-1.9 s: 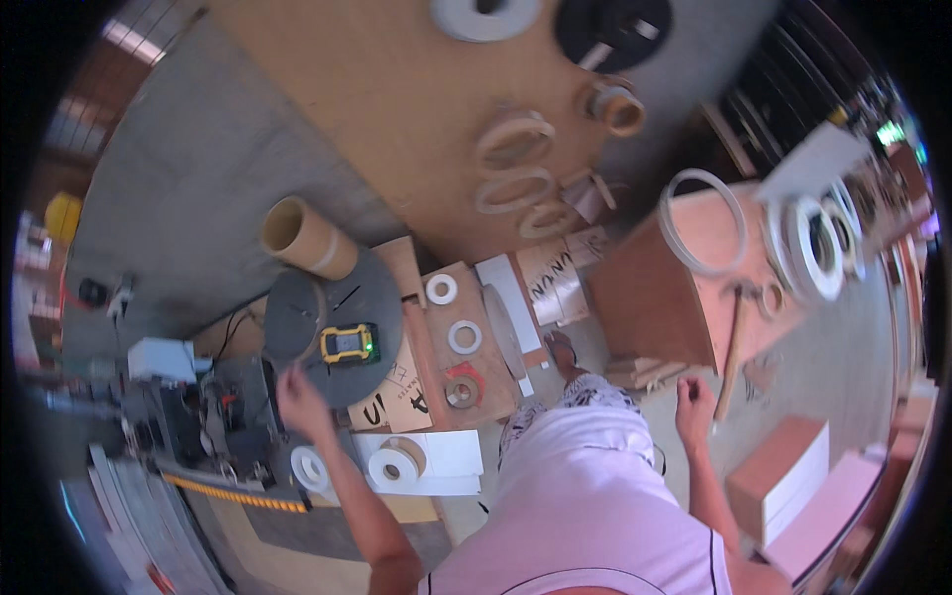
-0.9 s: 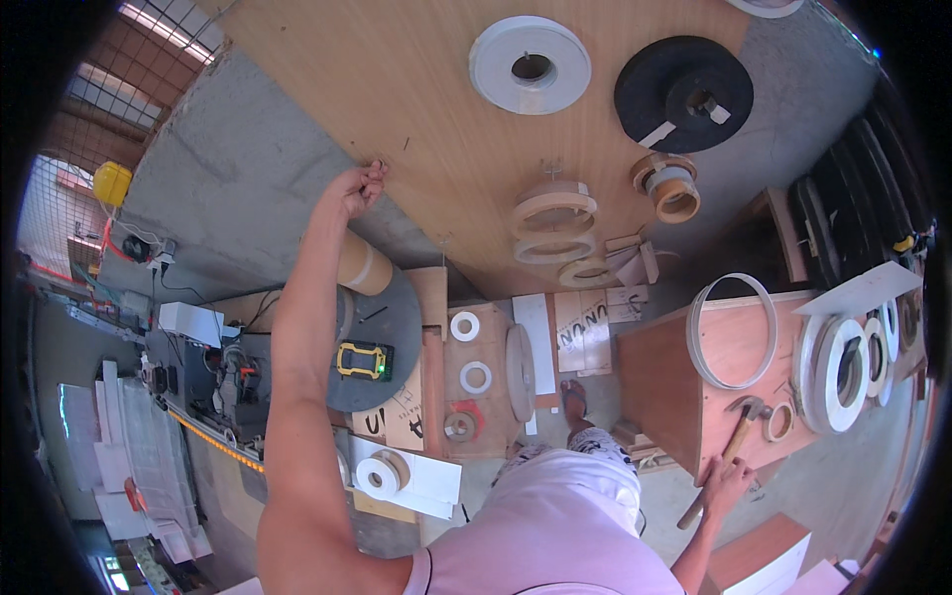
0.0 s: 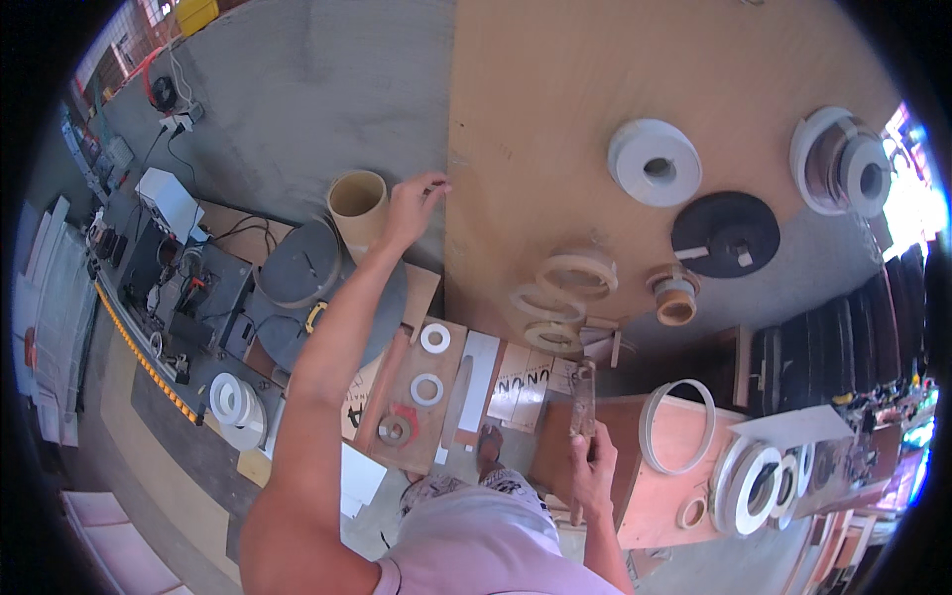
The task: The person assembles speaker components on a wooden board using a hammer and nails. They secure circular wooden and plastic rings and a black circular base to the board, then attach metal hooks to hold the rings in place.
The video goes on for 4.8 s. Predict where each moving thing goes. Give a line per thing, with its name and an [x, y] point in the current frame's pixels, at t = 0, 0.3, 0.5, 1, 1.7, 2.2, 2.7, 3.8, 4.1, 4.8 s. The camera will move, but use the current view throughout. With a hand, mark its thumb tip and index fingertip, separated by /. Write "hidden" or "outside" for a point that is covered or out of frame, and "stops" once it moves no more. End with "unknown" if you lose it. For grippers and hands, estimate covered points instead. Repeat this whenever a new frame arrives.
claw hammer with wooden handle: [582, 424] [569, 406] [567, 414] [537, 369] [550, 375] [541, 386] [551, 400] [545, 417] [544, 417] [496, 239]
pronged metal wire hook: [434, 187] [455, 164] [453, 182] [452, 180] [448, 171] [459, 162] hidden [467, 168] [465, 169] [446, 155]
left hand: [444, 190]/[444, 176] [452, 189]/[459, 165] [456, 190]/[464, 167] [443, 184]/[466, 177] [440, 169]/[462, 181] [446, 144]/[469, 162] [445, 163]/[441, 168] [466, 158]/[476, 167] [466, 159]/[474, 169] [447, 153]/[443, 152]
right hand: [574, 439]/[579, 426] [573, 439]/[578, 430] [576, 448]/[581, 451] [557, 412]/[563, 419] [561, 421]/[567, 420] [547, 432]/[550, 420] [546, 431]/[546, 416] [540, 442]/[546, 431] [538, 441]/[544, 429] [499, 255]/[507, 241]

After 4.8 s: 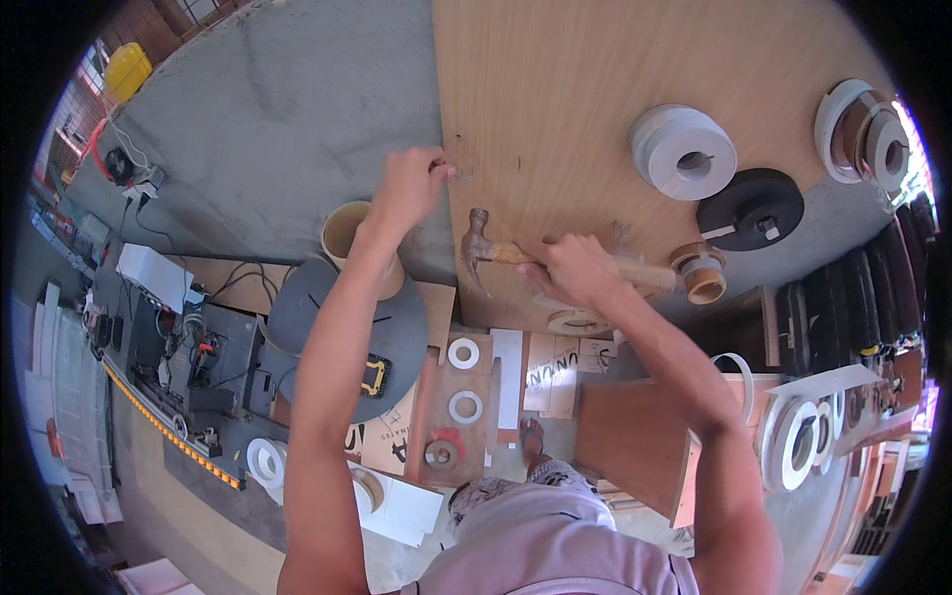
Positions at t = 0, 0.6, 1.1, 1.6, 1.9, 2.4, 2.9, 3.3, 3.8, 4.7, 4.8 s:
claw hammer with wooden handle: [524, 257] [517, 217] [519, 217] [562, 371] [587, 412] [597, 448] [639, 469] [677, 448] [713, 402] [657, 409] [637, 422]
pronged metal wire hook: [449, 170] [447, 180] [448, 180] [462, 184] [457, 178] [450, 170] [515, 223] [589, 365] [618, 442] [482, 373] [438, 347]
left hand: [450, 168]/[445, 167] [440, 182]/[437, 181] [439, 183]/[433, 183] [473, 191]/[468, 178] [471, 179]/[469, 171] [454, 158]/[465, 169] [519, 190]/[528, 226] [612, 332]/[581, 389] [645, 439]/[631, 456] [482, 375]/[482, 358] [430, 350]/[439, 335]
right hand: [527, 270]/[532, 252] [524, 228]/[522, 207] [525, 226]/[520, 205] [557, 379]/[558, 360] [588, 423]/[591, 406] [599, 463]/[604, 445] [635, 481]/[642, 470] [656, 452]/[652, 459] [665, 437]/[658, 427] [634, 418]/[636, 410] [617, 430]/[622, 426]

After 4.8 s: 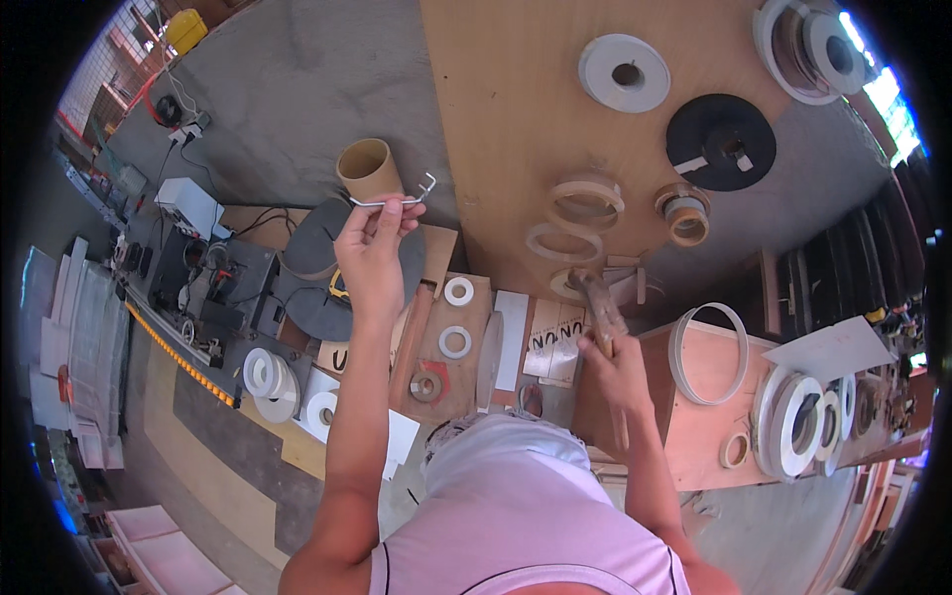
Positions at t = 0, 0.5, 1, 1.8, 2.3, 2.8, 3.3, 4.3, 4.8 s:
claw hammer with wooden handle: [605, 336] [583, 357] [544, 351] [541, 338] [507, 262] [486, 132] [482, 127] [486, 170] [476, 184]
pronged metal wire hook: [399, 201] [415, 168] [448, 111] [447, 112] [443, 114] [451, 117] [448, 122] [446, 110] [438, 106]
left hand: [390, 198]/[402, 195] [405, 170]/[410, 168] [438, 111]/[440, 110] [448, 112]/[442, 115] [441, 114]/[439, 117] [447, 119]/[447, 116] [447, 119]/[444, 108] [437, 117]/[440, 114] [429, 110]/[431, 110]
right hand: [582, 340]/[590, 341] [554, 359]/[565, 367] [546, 364]/[556, 364] [536, 351]/[549, 356] [494, 270]/[505, 273] [464, 121]/[466, 134] [462, 114]/[463, 122] [467, 162]/[475, 161] [472, 190]/[477, 177]

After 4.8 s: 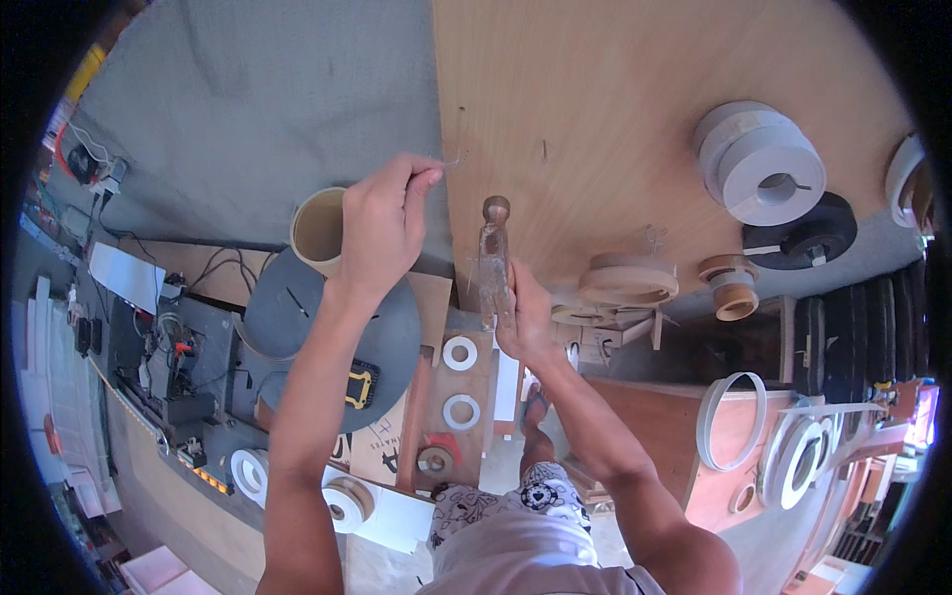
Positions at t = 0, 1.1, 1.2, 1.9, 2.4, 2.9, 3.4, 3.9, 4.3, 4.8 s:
claw hammer with wooden handle: [498, 274] [479, 246] [478, 242] [479, 244] [478, 253] [474, 236] [483, 263] [529, 370] [548, 456] [586, 508]
pronged metal wire hook: [445, 164] [460, 172] [460, 169] [460, 162] [458, 169] [459, 164] [460, 173] [416, 346] [399, 401] [386, 446]
left hand: [431, 172]/[432, 170] [445, 177]/[443, 175] [445, 176]/[443, 174] [443, 170]/[441, 168] [437, 190]/[443, 184] [437, 185]/[443, 180] [434, 190]/[443, 180] [395, 315]/[405, 317] [439, 453]/[444, 454] [381, 418]/[386, 438]
right hand: [496, 286]/[497, 258] [470, 257]/[483, 231] [469, 256]/[483, 230] [469, 254]/[480, 230] [470, 265]/[482, 237] [467, 249]/[478, 224] [474, 269]/[479, 248] [519, 379]/[526, 356] [547, 462]/[556, 453] [567, 489]/[572, 479]

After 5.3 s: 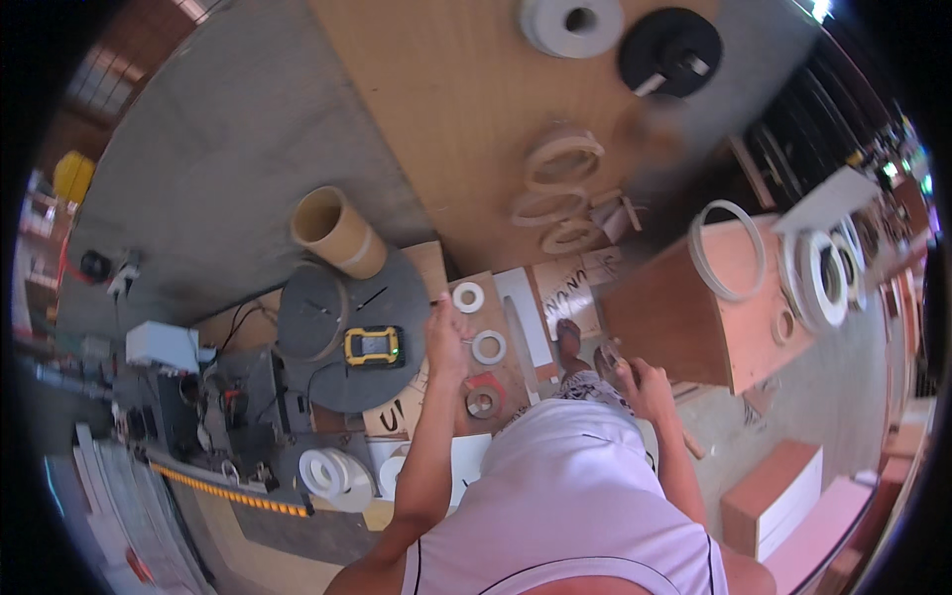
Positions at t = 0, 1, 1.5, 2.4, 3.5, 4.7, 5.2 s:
claw hammer with wooden handle: [632, 382] [752, 351] [750, 344] [749, 346] [748, 347] [748, 344] [752, 355]
pronged metal wire hook: [458, 327] [440, 305] [374, 215] [379, 139] [381, 145] [382, 142] hidden
left hand: [438, 291]/[448, 324] [432, 302]/[434, 305] [348, 208]/[366, 212] [361, 143]/[373, 141] [378, 143]/[374, 149] [380, 139]/[379, 141] [365, 143]/[379, 138]
right hand: [619, 368]/[627, 366] [745, 356]/[753, 354] [745, 351]/[753, 343] [744, 354]/[755, 345] [743, 352]/[754, 345] [741, 350]/[753, 343] [741, 360]/[752, 343]

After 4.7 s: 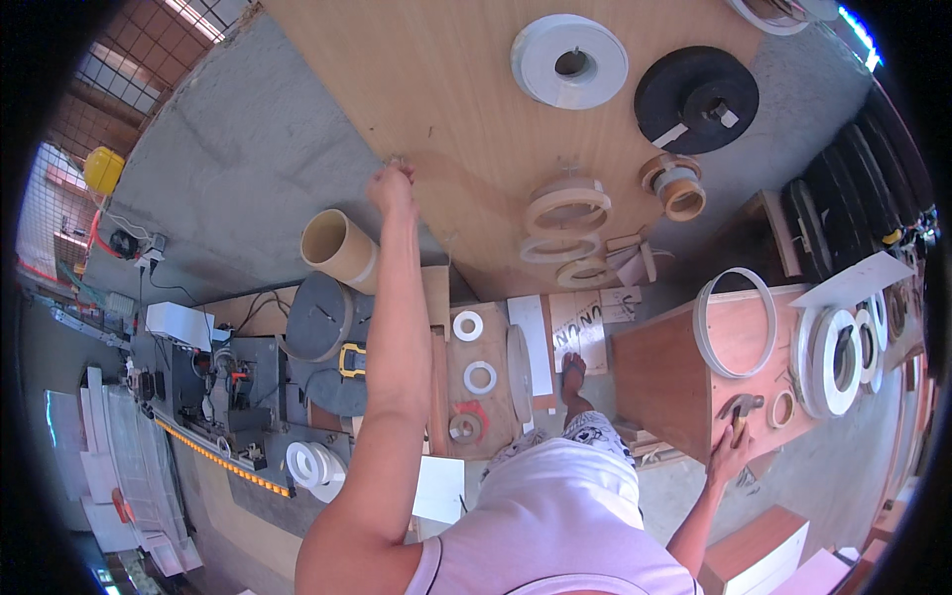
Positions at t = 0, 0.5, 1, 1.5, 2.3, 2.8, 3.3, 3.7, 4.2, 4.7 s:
left hand: [395, 161]/[394, 163] [387, 159]/[402, 154] [360, 148]/[367, 148] [392, 169]/[396, 166] [408, 156]/[412, 152] [411, 157]/[419, 150] [404, 157]/[415, 153] [402, 158]/[416, 154] [409, 174]/[401, 152] [412, 178]/[410, 169]
right hand: [731, 429]/[746, 423] [727, 440]/[742, 425] [779, 385]/[782, 388] [781, 349]/[787, 351] [417, 158]/[426, 169] [416, 155]/[421, 164] [415, 157]/[419, 170] [410, 157]/[410, 171] stops

